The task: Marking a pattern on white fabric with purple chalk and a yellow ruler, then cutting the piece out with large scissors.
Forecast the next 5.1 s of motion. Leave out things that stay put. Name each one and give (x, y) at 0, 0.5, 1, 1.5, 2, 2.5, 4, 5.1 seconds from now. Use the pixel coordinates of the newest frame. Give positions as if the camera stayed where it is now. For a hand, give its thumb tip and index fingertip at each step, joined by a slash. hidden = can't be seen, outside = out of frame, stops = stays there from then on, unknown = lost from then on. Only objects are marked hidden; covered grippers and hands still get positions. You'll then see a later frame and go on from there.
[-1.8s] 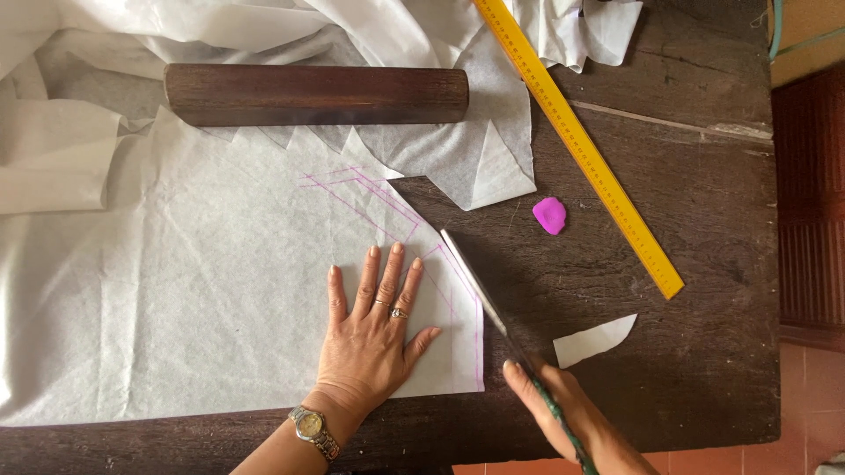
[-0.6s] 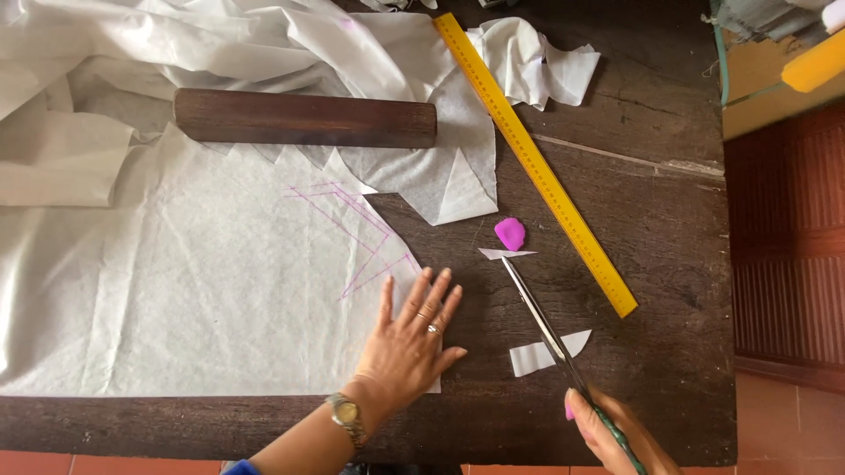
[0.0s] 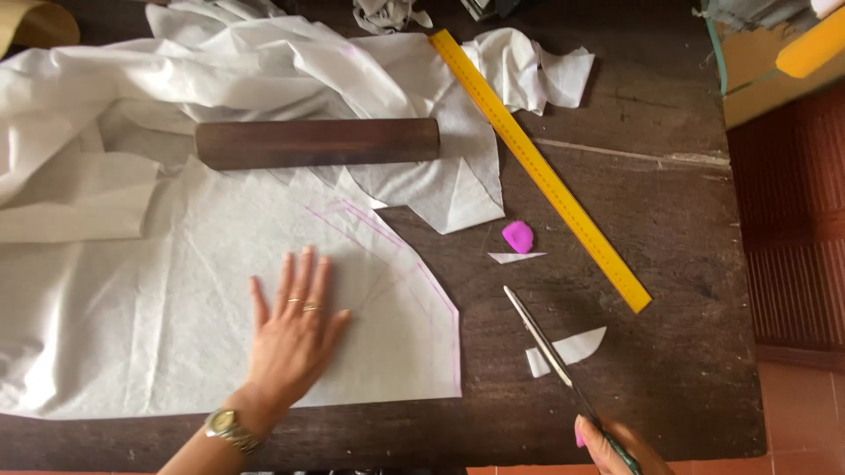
large green-handled scissors: (570, 383) (528, 339) (539, 314) (498, 295) (498, 296) (503, 297) (487, 289) (461, 273)
left hand: (348, 313)/(325, 255) (356, 295)/(324, 242) (391, 281)/(353, 233) stops
right hand: (581, 416)/(586, 448) (546, 365)/(525, 354) (563, 316)/(554, 360) (515, 314)/(506, 312) (510, 318)/(496, 299) (533, 340)/(509, 312) (500, 312)/(500, 297) (456, 288)/(444, 278)

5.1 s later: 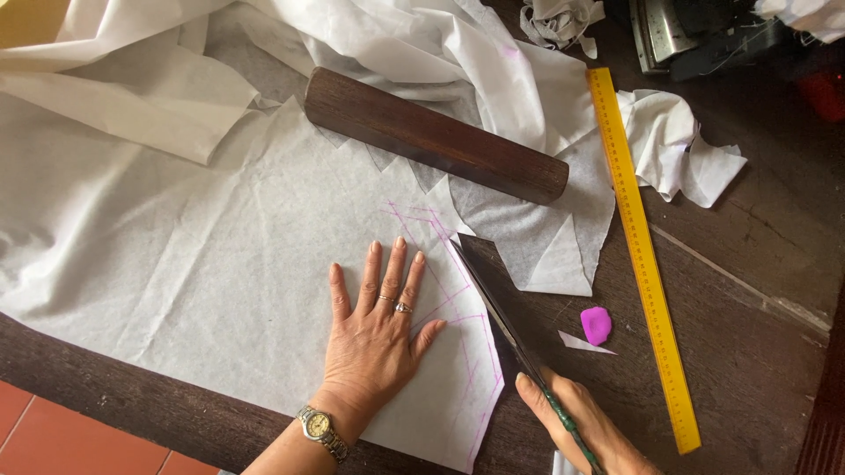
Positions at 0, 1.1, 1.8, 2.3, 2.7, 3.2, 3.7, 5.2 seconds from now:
large green-handled scissors: (520, 354) (508, 327) (515, 323) (557, 278) (557, 238) (557, 230) (555, 232) (709, 300)
left hand: (444, 323)/(421, 257) (443, 322)/(420, 256) (446, 325)/(418, 256) (442, 308)/(437, 259) (441, 305)/(436, 257) (436, 302)/(436, 255) (437, 304)/(435, 255) (436, 340)/(443, 284)
right hand: (514, 374)/(494, 344) (503, 346)/(490, 320) (522, 350)/(532, 381) (570, 284)/(582, 326) (571, 252)/(602, 265) (571, 252)/(594, 254) (573, 254)/(587, 260) (706, 340)/(728, 310)

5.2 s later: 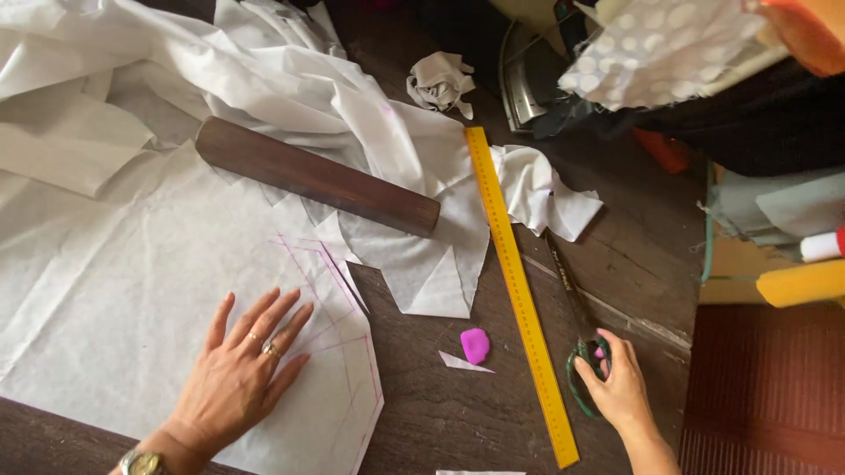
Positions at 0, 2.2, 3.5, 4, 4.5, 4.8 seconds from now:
yellow ruler: (522, 296) (264, 337) (279, 346) (279, 345) (279, 339) (267, 353)
purple tailor's chalk: (474, 346) hidden (281, 215) (283, 229) (288, 231) (309, 219)
left hand: (306, 359)/(311, 305) (264, 379)/(228, 348) (264, 384)/(236, 355) (266, 382)/(241, 350) (270, 375)/(241, 345) (261, 393)/(227, 363)

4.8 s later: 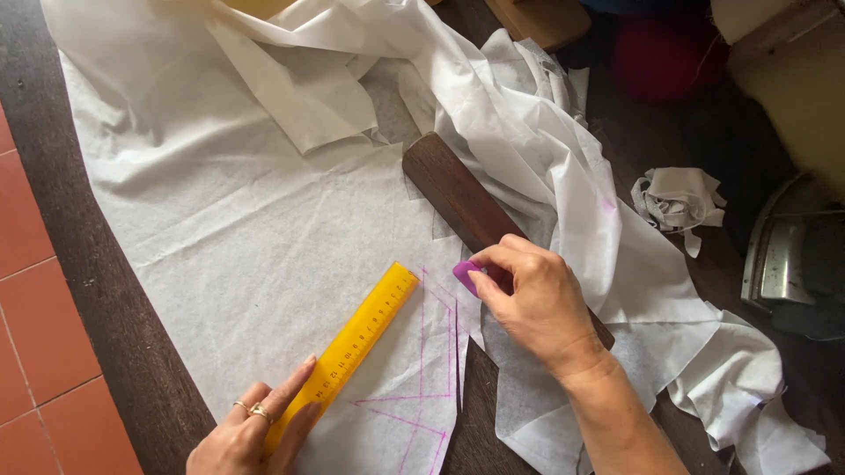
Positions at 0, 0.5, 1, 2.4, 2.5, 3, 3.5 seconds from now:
yellow ruler: (338, 359) (360, 365) (358, 365) (597, 431) (604, 450) (579, 466) (614, 413)
purple tailor's chalk: (466, 274) (455, 271) (448, 276) outside stops
left hand: (314, 410)/(305, 357) (333, 411)/(328, 362) (331, 411)/(329, 364) outside outside outside (404, 374)/(425, 337)
right hand: (465, 274)/(465, 273) (456, 268)/(460, 267) (450, 275)/(454, 271) outside outside outside outside

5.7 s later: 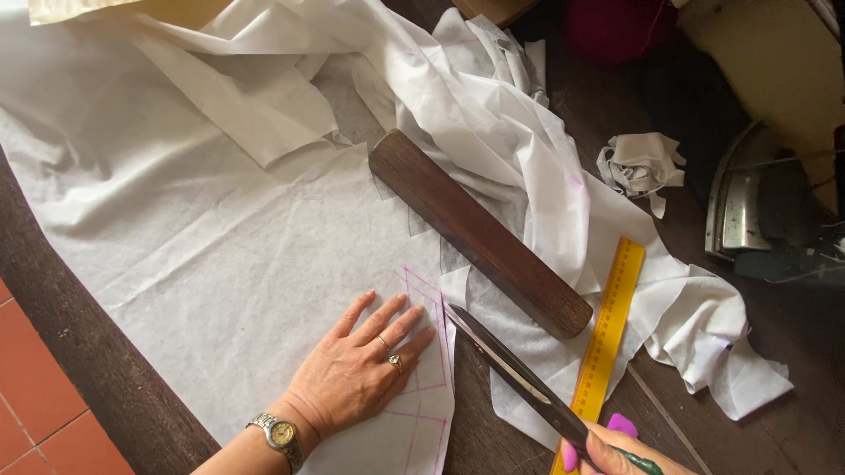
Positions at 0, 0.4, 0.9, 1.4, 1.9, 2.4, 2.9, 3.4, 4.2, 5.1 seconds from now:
large green-handled scissors: (557, 413) (543, 371) (540, 363) (543, 360) (539, 359) (527, 354) (520, 347) (556, 403) outside (421, 405)
left hand: (413, 358)/(434, 331) (410, 362)/(430, 331) (410, 362)/(429, 331) (410, 360)/(428, 330) (409, 360)/(426, 332) (408, 362)/(427, 334) (408, 360)/(425, 332) (407, 362)/(427, 330) (453, 270)/(472, 291) (458, 259)/(456, 267)
right hand: (587, 435)/(553, 457) (561, 406)/(541, 396) (549, 396)/(578, 404) (551, 392)/(582, 399) (549, 389)/(579, 401) (532, 380)/(568, 392) (523, 374)/(562, 387) (566, 447)/(550, 410) outside (385, 410)/(415, 456)

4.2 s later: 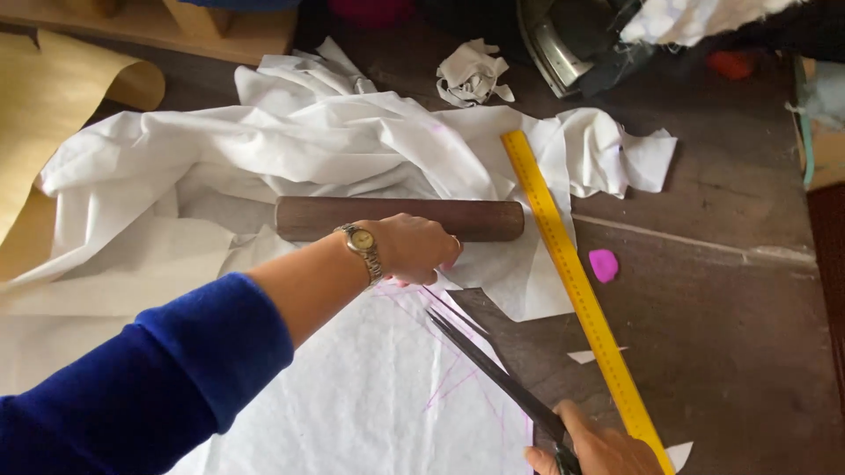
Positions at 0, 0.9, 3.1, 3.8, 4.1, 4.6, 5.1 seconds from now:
large green-handled scissors: (531, 406) (472, 378) outside outside outside (618, 472) (592, 364)
left hand: (413, 270)/(439, 270) (410, 263)/(413, 268) (668, 249)/(694, 251) (406, 294)/(411, 294) (442, 310)/(449, 308) (470, 318)/(464, 307) (442, 319)/(423, 319)
right hand: (527, 448)/(564, 434) (451, 402)/(495, 411) outside outside outside outside (618, 397)/(637, 409)

